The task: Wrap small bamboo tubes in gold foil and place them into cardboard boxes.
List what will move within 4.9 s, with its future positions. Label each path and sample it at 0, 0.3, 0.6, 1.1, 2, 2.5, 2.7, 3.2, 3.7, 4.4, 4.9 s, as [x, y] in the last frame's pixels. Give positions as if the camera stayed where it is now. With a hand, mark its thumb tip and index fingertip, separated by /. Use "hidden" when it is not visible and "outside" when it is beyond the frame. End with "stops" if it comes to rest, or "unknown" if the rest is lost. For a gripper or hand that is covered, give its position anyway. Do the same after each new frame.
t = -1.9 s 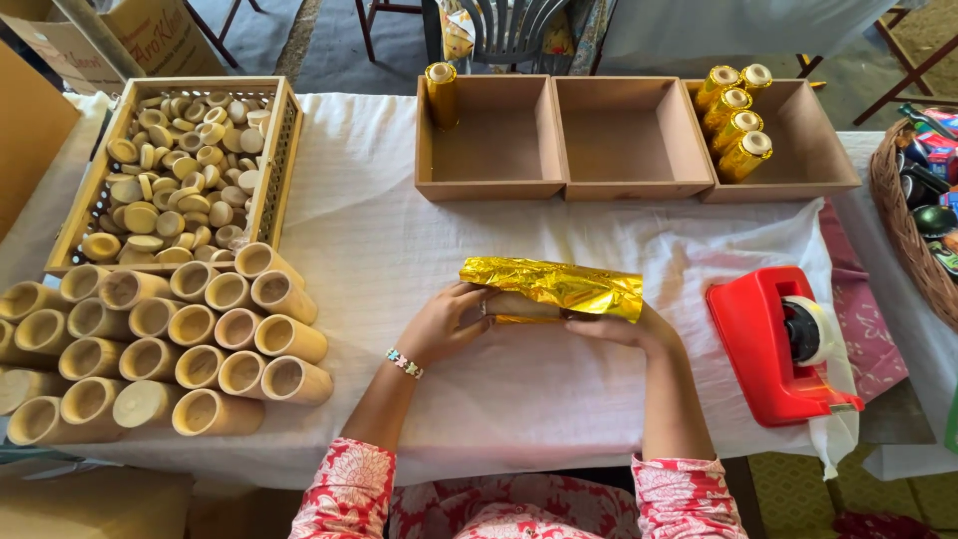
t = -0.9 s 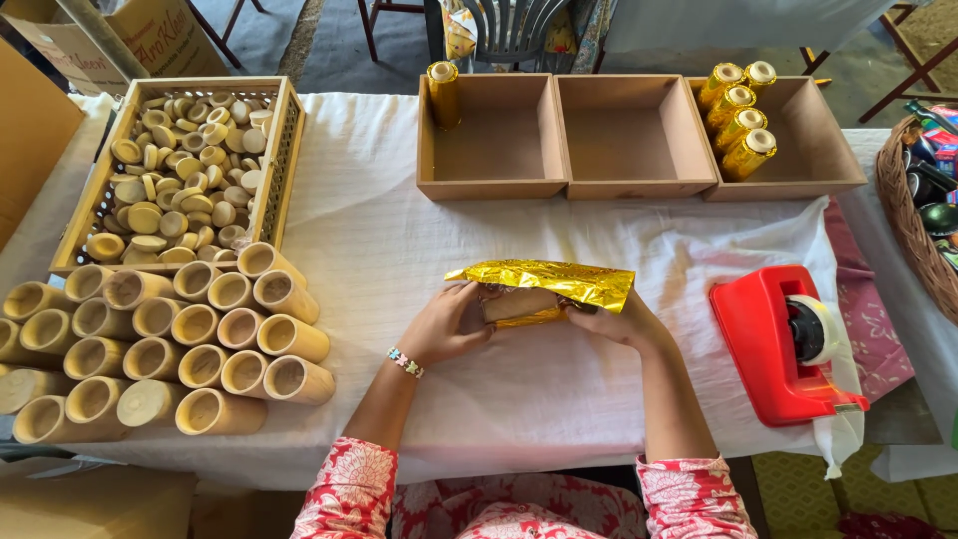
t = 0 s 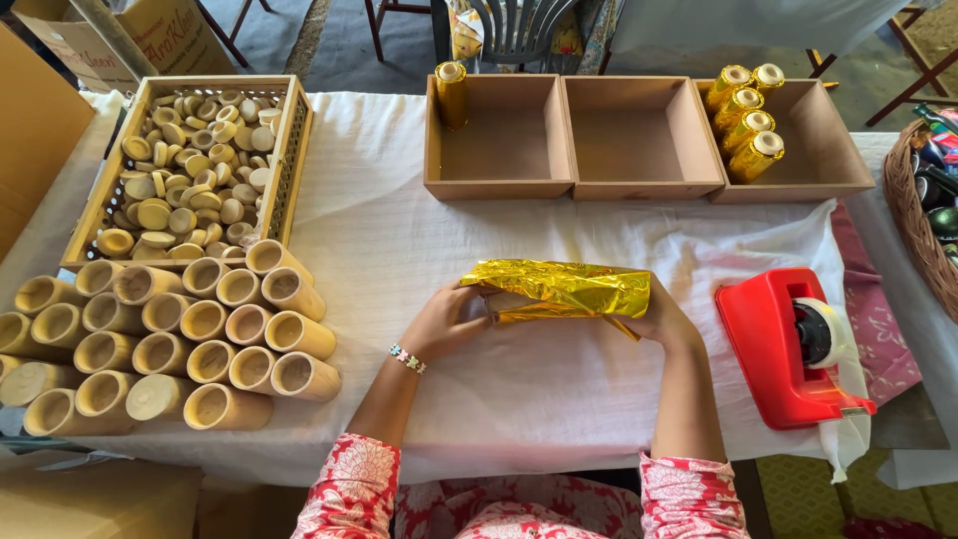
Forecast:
left hand: [492, 320]/[491, 296] [493, 313]/[494, 289] [492, 313]/[491, 299] [492, 307]/[495, 287] [494, 312]/[493, 305] [496, 309]/[492, 296] [505, 333]/[500, 298] stops
right hand: [596, 309]/[597, 286] [612, 296]/[616, 277] [642, 281]/[643, 264] [646, 252]/[648, 252] [530, 334]/[530, 305] [529, 331]/[529, 299] [531, 331]/[535, 297] [538, 327]/[534, 291] [536, 332]/[533, 297] [635, 272]/[645, 278] [642, 288]/[644, 275]

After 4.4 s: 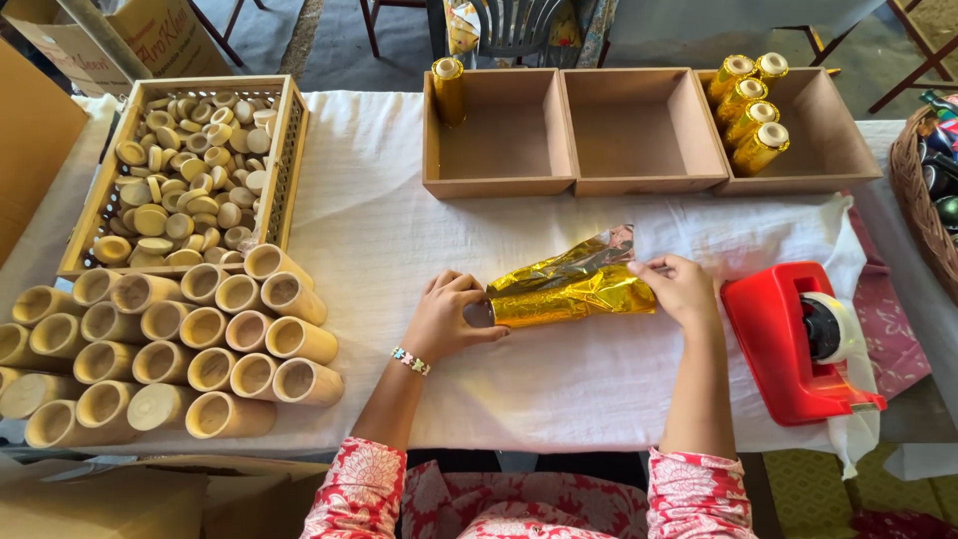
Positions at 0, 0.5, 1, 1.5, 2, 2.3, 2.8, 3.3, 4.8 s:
left hand: [503, 333]/[486, 302] [502, 334]/[486, 301] [501, 332]/[485, 303] [501, 332]/[486, 301] [500, 332]/[482, 302] [501, 333]/[483, 302] [502, 336]/[481, 302] [503, 327]/[481, 270] [498, 335]/[491, 293]
right hand: [635, 265]/[645, 271] [642, 281]/[644, 269] [654, 279]/[659, 279] [526, 320]/[540, 318] [515, 335]/[519, 309] [514, 336]/[518, 298] [520, 334]/[517, 301] [519, 329]/[516, 293] [526, 330]/[528, 285]

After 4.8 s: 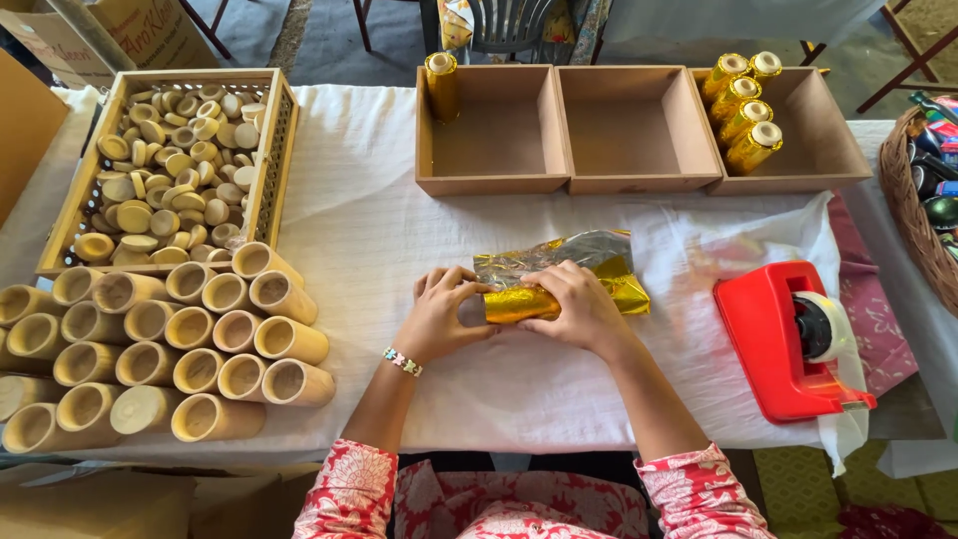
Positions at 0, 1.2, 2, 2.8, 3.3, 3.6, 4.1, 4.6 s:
left hand: [496, 334]/[489, 291] [494, 322]/[491, 289] [492, 308]/[488, 301] [490, 284]/[496, 274] [492, 279]/[494, 262] [492, 281]/[497, 253] [488, 297]/[492, 267] [488, 297]/[492, 271]
right hand: [524, 329]/[526, 284] [532, 318]/[522, 282] [527, 315]/[525, 282] [533, 302]/[530, 263] [535, 279]/[536, 261] [533, 292]/[537, 260] [537, 298]/[534, 265] [537, 305]/[534, 270]

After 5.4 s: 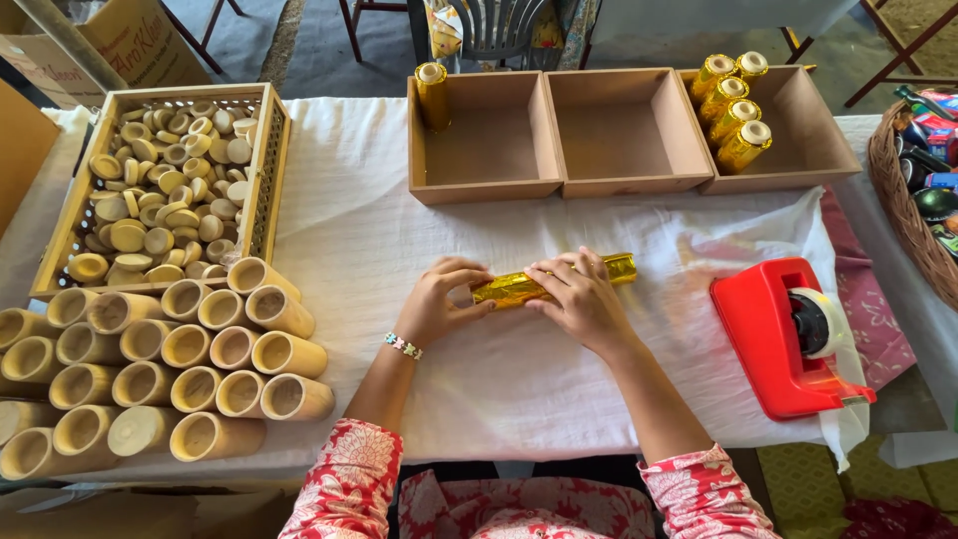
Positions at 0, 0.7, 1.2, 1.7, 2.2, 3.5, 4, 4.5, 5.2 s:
left hand: [491, 306]/[490, 275] [490, 302]/[490, 274] [489, 300]/[490, 272] [490, 301]/[490, 273] [490, 299]/[490, 272] [502, 312]/[505, 280] stops
right hand: [529, 300]/[527, 270] [614, 244]/[619, 236] [629, 267]/[633, 258] [640, 260]/[641, 256] [624, 242]/[631, 240] [530, 308]/[518, 274] [544, 291]/[554, 251] [871, 342]/[871, 343] [871, 378]/[850, 381]

